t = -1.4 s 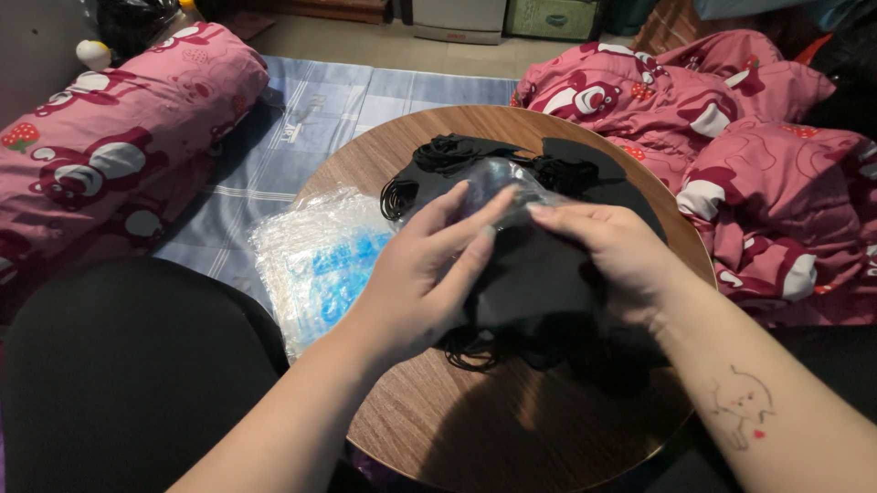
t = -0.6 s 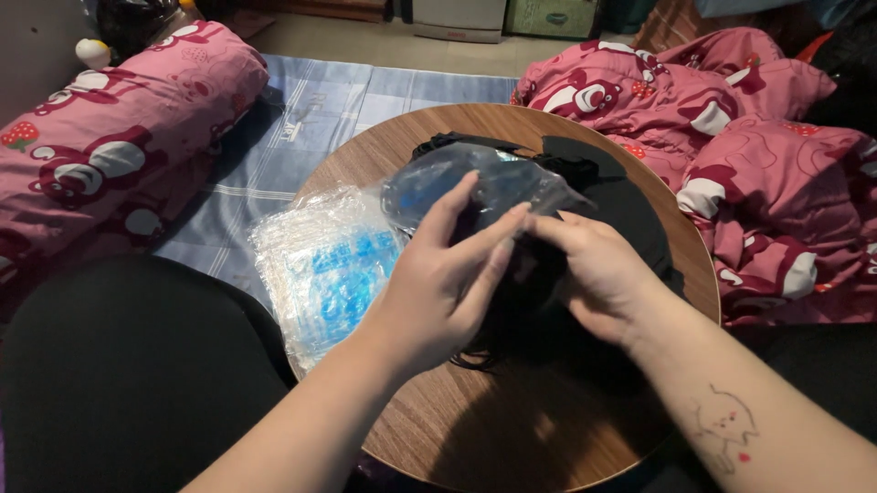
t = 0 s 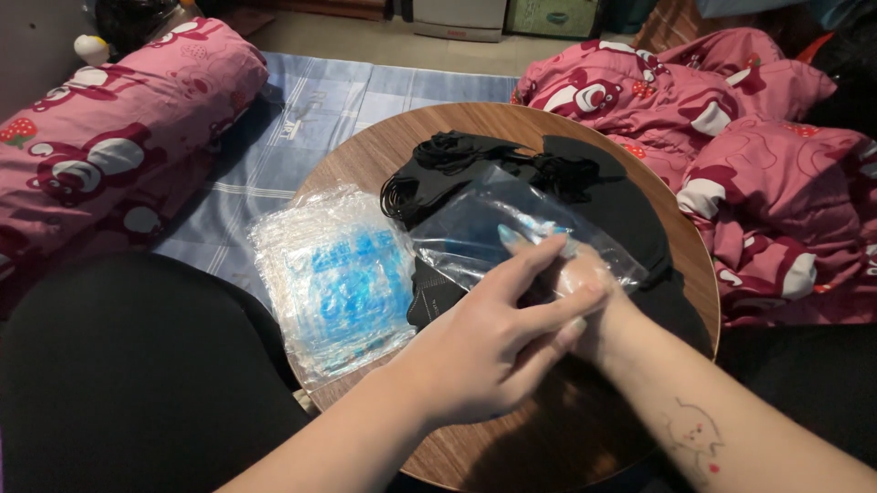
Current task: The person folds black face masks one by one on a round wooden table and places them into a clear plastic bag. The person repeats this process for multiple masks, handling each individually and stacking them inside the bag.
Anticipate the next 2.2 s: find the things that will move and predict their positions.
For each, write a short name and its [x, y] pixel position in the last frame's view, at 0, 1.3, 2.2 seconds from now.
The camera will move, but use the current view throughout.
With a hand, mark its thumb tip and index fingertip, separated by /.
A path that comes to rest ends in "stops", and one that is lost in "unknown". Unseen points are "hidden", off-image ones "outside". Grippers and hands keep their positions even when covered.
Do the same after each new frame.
clear plastic bag of black masks: [521, 244] [524, 242] [551, 204]
left hand: [566, 337]/[606, 298] [486, 224]/[476, 259] [465, 216]/[485, 218]
right hand: [550, 255]/[530, 235] [527, 228]/[538, 254] [605, 170]/[582, 173]

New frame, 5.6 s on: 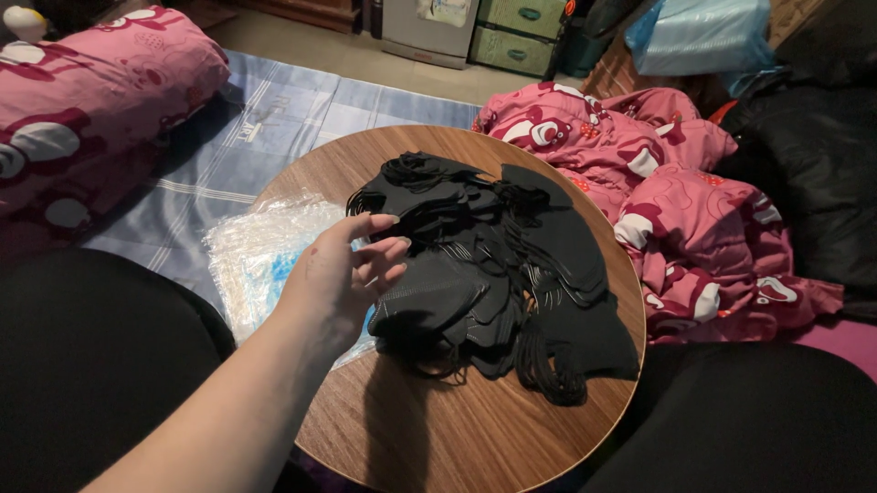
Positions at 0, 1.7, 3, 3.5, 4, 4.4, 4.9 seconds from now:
black face mask: [432, 294] [432, 294] [437, 292] [498, 266] [554, 238] [554, 238] hidden
left hand: [364, 214]/[388, 220] [374, 241]/[392, 240] [364, 240]/[373, 245] [364, 238]/[374, 243] [366, 242]/[376, 246] [380, 244]/[384, 249] [437, 257]/[438, 269]
right hand: [857, 314]/[825, 313] [639, 233]/[637, 235] [470, 278]/[482, 271] [534, 214]/[538, 214] [491, 289]/[505, 261] [484, 315]/[498, 281] [465, 301]/[467, 289]

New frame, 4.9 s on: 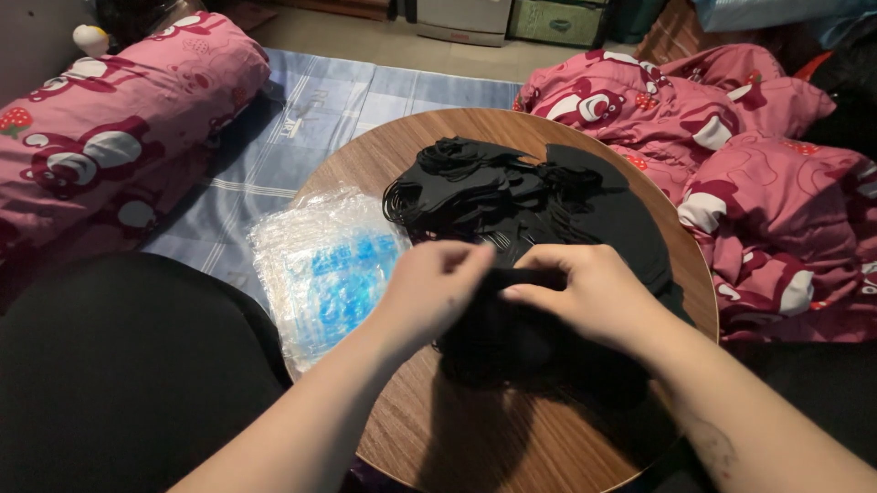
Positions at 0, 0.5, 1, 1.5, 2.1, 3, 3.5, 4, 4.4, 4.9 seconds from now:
black face mask: [504, 308] [539, 241] [473, 249] [437, 222] [447, 219] [437, 201] [471, 215] hidden hidden hidden
black face mask: hidden hidden hidden [520, 317] [518, 302] [515, 219] [524, 248] [509, 253] stops
left hand: [488, 250]/[488, 263] [495, 237]/[499, 255] [470, 219]/[475, 250] [418, 197]/[442, 221] [433, 211]/[448, 237] [458, 218]/[465, 244] [514, 237]/[512, 257] [524, 244]/[528, 267] [519, 248]/[524, 275] [515, 246]/[521, 281]
right hand: [518, 296]/[519, 283] [554, 219]/[563, 215] [547, 273]/[554, 249] [543, 319]/[559, 270] [526, 310]/[538, 276] [563, 223]/[575, 212] [553, 214]/[560, 192] [536, 226]/[540, 205] [531, 228]/[534, 207] [530, 227]/[533, 206]

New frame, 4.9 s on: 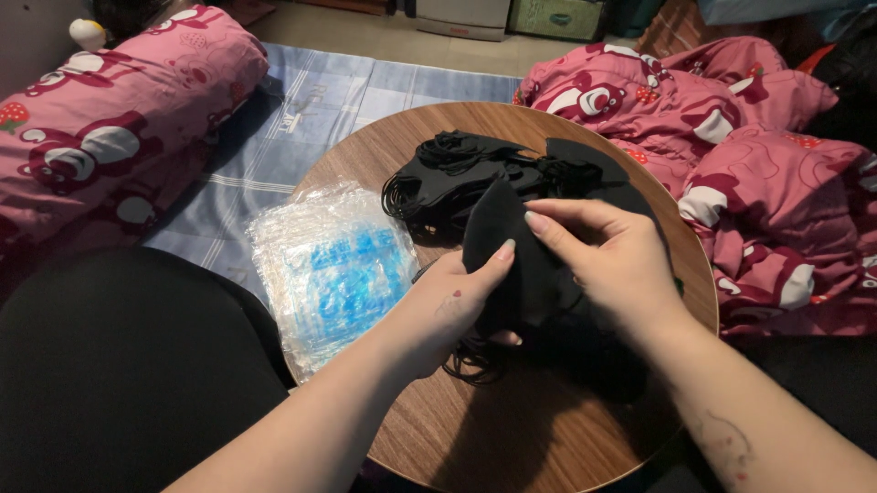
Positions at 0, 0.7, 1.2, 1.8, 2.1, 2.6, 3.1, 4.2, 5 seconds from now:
black face mask: [510, 249] [506, 267] [429, 215] [438, 219] [438, 220] [440, 217] [442, 216] [486, 246] [465, 198]
black face mask: hidden hidden [521, 309] [521, 309] [521, 309] [521, 309] [521, 309] [537, 270] [545, 208]
left hand: [516, 239]/[521, 276] [506, 253]/[506, 297] [397, 186]/[429, 224] [406, 188]/[430, 228] [407, 183]/[430, 225] [412, 184]/[439, 224] [415, 183]/[442, 226] [490, 258]/[494, 261] [479, 211]/[494, 250]
right hand: [532, 221]/[534, 199] [514, 260]/[504, 198] [549, 298]/[560, 262] [544, 306]/[557, 263] [542, 306]/[552, 262] [544, 303]/[556, 265] [544, 300]/[557, 260] [552, 250]/[540, 239] [575, 198]/[586, 186]

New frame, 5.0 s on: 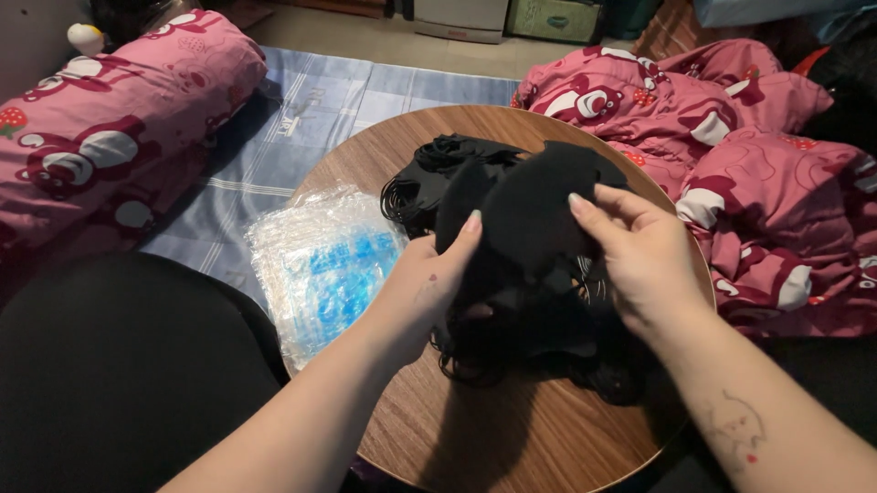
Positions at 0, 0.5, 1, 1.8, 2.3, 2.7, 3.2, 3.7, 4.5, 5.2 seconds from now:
black face mask: [541, 212] [512, 245] [506, 250] [504, 266] [487, 244] [460, 222] [438, 212] [442, 213] [476, 237] [466, 210]
black face mask: hidden hidden hidden hidden hidden [529, 322] [529, 322] [529, 322] [537, 255] [516, 248]
left hand: [476, 216]/[491, 254] [503, 229]/[504, 271] [512, 240]/[507, 279] [508, 276]/[504, 304] [482, 227]/[490, 273] [445, 202]/[459, 247] [419, 189]/[442, 237] [428, 197]/[444, 242] [469, 255]/[475, 255] [509, 218]/[513, 261]
right hand: [571, 203]/[582, 191] [545, 224]/[533, 193] [541, 228]/[525, 202] [509, 253]/[499, 209] [529, 260]/[525, 204] [535, 288]/[558, 264] [535, 316]/[555, 270] [540, 303]/[556, 288] [548, 245]/[554, 228] [535, 219]/[537, 192]

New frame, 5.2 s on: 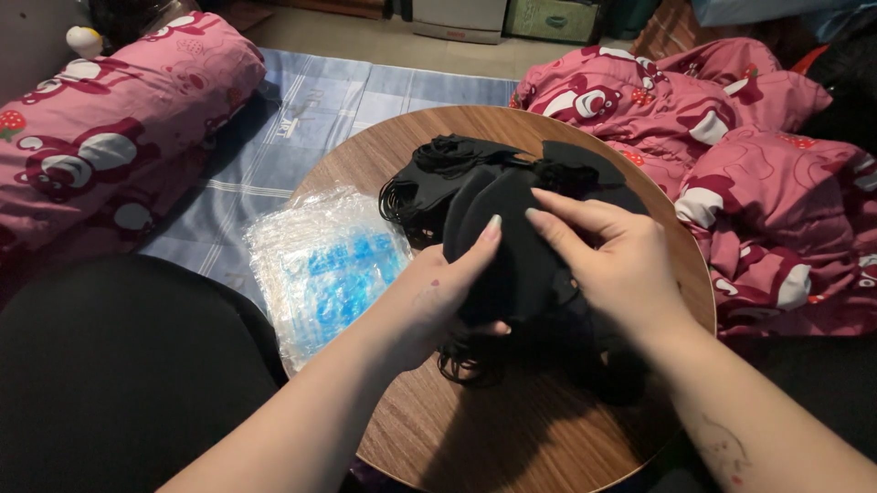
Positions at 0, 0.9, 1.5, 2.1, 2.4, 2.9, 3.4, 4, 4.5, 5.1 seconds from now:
black face mask: [514, 246] [503, 258] [499, 263] [451, 227] [437, 214] [450, 214] [453, 217] [480, 237] [466, 216] hidden
black face mask: hidden hidden hidden hidden [525, 305] [525, 305] [522, 291] [536, 259] [526, 238] [508, 258]
left hand: [506, 217]/[511, 260] [511, 232]/[510, 279] [503, 266]/[496, 302] [450, 210]/[456, 262] [433, 195]/[447, 247] [445, 204]/[447, 262] [461, 222]/[459, 258] [488, 242]/[485, 261] [506, 218]/[508, 261] [522, 239]/[515, 282]
right hand: [532, 218]/[535, 190] [529, 229]/[524, 205] [501, 253]/[488, 215] [546, 269]/[544, 250] [542, 308]/[553, 263] [542, 307]/[547, 262] [550, 277]/[541, 264] [553, 253]/[561, 250] [546, 219]/[555, 188] [533, 234]/[522, 208]

